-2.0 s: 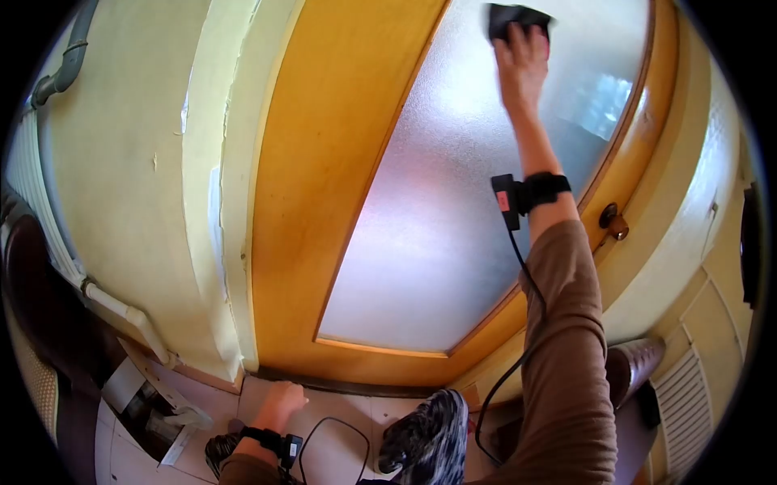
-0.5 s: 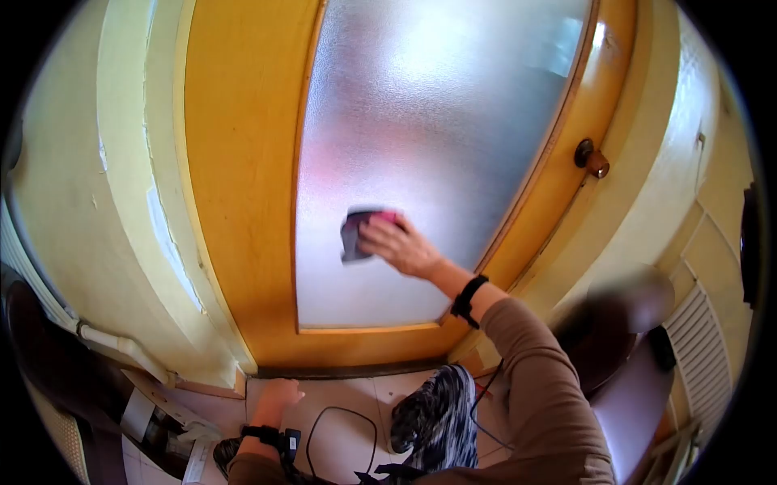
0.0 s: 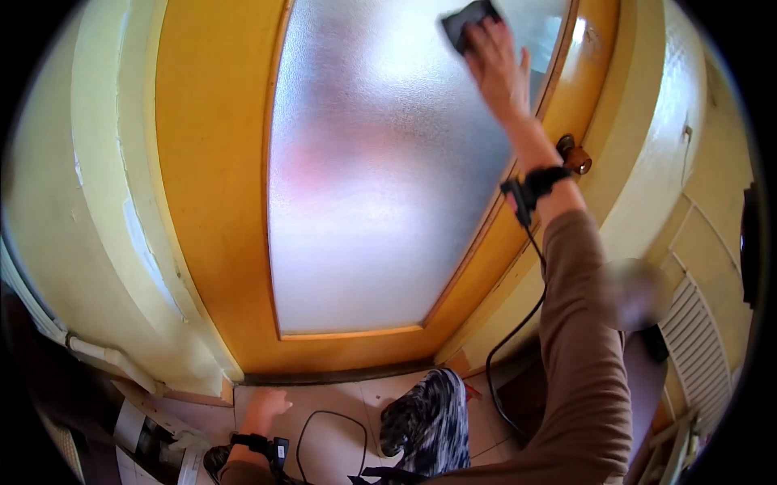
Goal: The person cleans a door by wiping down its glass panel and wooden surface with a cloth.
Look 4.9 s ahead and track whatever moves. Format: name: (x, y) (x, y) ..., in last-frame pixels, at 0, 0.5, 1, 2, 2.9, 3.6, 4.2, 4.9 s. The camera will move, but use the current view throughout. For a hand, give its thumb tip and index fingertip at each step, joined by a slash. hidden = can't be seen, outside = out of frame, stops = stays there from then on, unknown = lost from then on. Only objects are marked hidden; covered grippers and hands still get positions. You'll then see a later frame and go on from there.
gray and pink cleaning cloth: (470, 25) (387, 204) (484, 57) (497, 149) (446, 262) (377, 86) (317, 309) (353, 247)
left hand: (291, 405)/(282, 396) (287, 405)/(279, 393) (288, 407)/(280, 395) (285, 409)/(276, 399) (279, 408)/(273, 399) (278, 405)/(270, 399) (276, 403)/(266, 395) (276, 399)/(268, 392)
right hand: (469, 55)/(471, 28) (396, 234)/(378, 214) (477, 86)/(482, 58) (473, 168)/(495, 146) (429, 270)/(449, 256) (346, 102)/(355, 71) (338, 315)/(315, 316) (355, 271)/(338, 264)

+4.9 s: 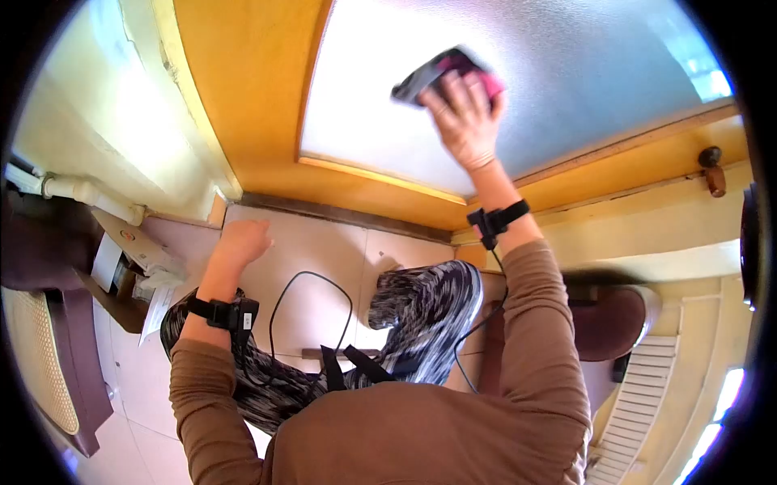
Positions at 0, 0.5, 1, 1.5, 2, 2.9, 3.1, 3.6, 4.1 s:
gray and pink cleaning cloth: (449, 76) (501, 94) (578, 140) (462, 173) (497, 48) (595, 132) (504, 167) (361, 157) (401, 172)
left hand: (269, 242)/(262, 230) (267, 241)/(259, 230) (269, 241)/(261, 226) (267, 238)/(261, 225) (258, 237)/(253, 229) (259, 239)/(250, 230) (257, 238)/(251, 227) (258, 239)/(251, 225) (249, 239)/(243, 221)
right hand: (436, 108)/(420, 89) (498, 121)/(484, 103) (557, 132)/(588, 132) (482, 169)/(471, 159) (456, 66)/(461, 47) (570, 124)/(602, 124) (493, 154)/(518, 161) (351, 166)/(359, 168) (403, 175)/(397, 166)

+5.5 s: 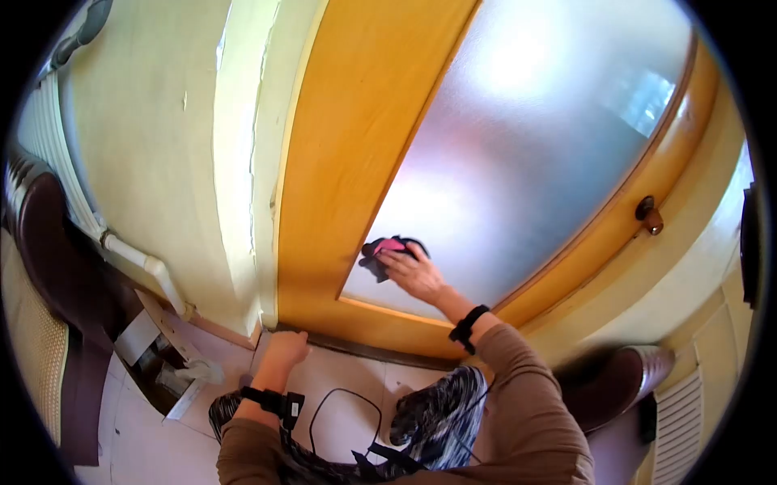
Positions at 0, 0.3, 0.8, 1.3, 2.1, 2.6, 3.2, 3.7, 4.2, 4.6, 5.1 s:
gray and pink cleaning cloth: (391, 256) (498, 45) (430, 233) (645, 112) (507, 162) outside (363, 155) outside (301, 234) (359, 103) (390, 125)
right hand: (396, 277)/(392, 272) (479, 69)/(486, 38) (427, 258)/(412, 241) (630, 98)/(647, 89) (485, 180)/(494, 152) outside (372, 192)/(344, 178) outside (314, 257)/(287, 245) (365, 136)/(349, 118) (373, 141)/(374, 117)

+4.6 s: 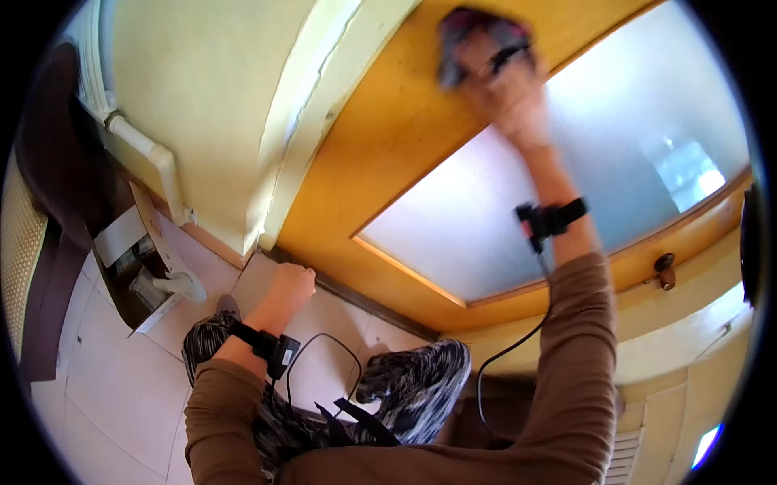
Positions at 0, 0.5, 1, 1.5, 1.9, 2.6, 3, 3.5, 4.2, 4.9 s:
gray and pink cleaning cloth: (483, 46) (506, 83) (333, 196) (318, 195) (303, 242) (323, 216) (299, 229) (395, 284) (360, 246) (445, 309)
left hand: (310, 290)/(304, 282) (312, 299)/(305, 287) (310, 292)/(308, 290) (317, 304)/(317, 292) (323, 305)/(319, 289) (322, 293)/(320, 291) (320, 294)/(319, 287) (325, 290)/(323, 277) (333, 278)/(332, 259) (353, 289)/(352, 274)
right hand: (473, 81)/(467, 56) (479, 90)/(494, 67) (351, 215)/(336, 205) (329, 217)/(312, 201) (314, 257)/(306, 250) (341, 237)/(332, 228) (310, 249)/(301, 243) (389, 301)/(386, 292) (374, 248)/(371, 242) (457, 315)/(452, 306)

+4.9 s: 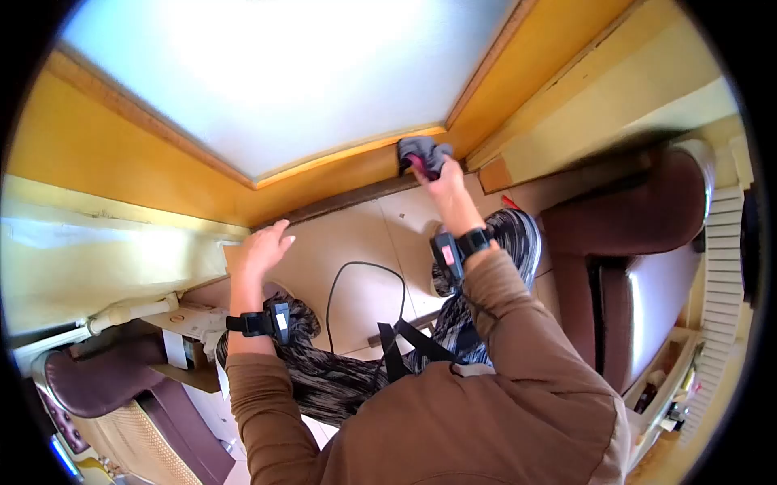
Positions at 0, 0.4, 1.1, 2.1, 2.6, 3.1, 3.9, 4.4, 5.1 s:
gray and pink cleaning cloth: (422, 155) (394, 175) (401, 188) (524, 20) outside (497, 94) hidden (550, 6) (422, 151)
left hand: (291, 238)/(284, 222) (356, 184)/(349, 167) (380, 171)/(387, 169) (514, 75)/(537, 48) outside (481, 111)/(501, 104) unknown
right hand: (441, 152)/(428, 147) (432, 142)/(394, 148) (420, 204)/(410, 186) (467, 177)/(457, 174) (455, 180)/(448, 179) (428, 226)/(424, 228) (419, 219)/(414, 218) (425, 239)/(419, 238) (410, 229)/(410, 227)

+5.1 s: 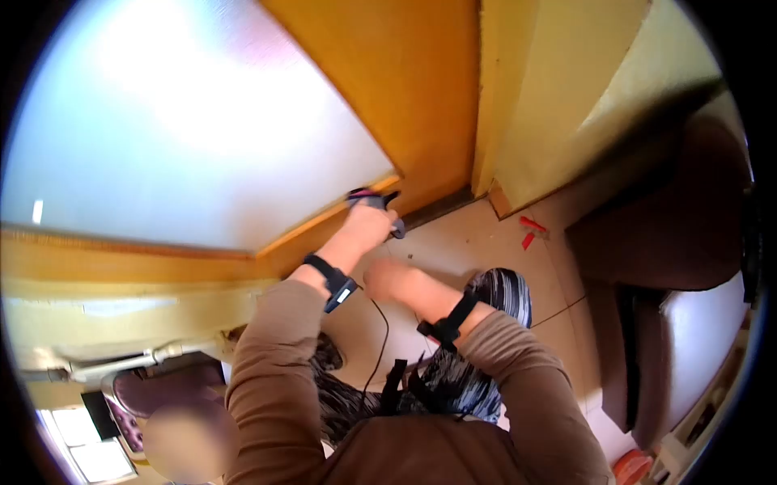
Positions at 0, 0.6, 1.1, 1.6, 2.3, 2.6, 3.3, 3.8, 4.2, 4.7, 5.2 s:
gray and pink cleaning cloth: (375, 206) (256, 309) (373, 255) (397, 199) (431, 199) (436, 199) (270, 252) (54, 283) (125, 276) hidden (91, 283)
left hand: (387, 222)/(388, 208) (231, 314)/(249, 295) (273, 306)/(278, 289) (260, 286)/(269, 275) (267, 290)/(274, 279) (267, 298)/(273, 285) (276, 319)/(274, 319) (266, 328)/(261, 325) (263, 328)/(259, 323) (261, 324)/(256, 317) (268, 326)/(268, 328)
right hand: (370, 287)/(376, 282) (321, 272)/(325, 270) (389, 239)/(369, 236) (404, 185)/(401, 184) (420, 201)/(432, 183) (438, 183)/(435, 184) (277, 240)/(268, 242) (72, 283)/(61, 288) (134, 273)/(130, 276) unknown

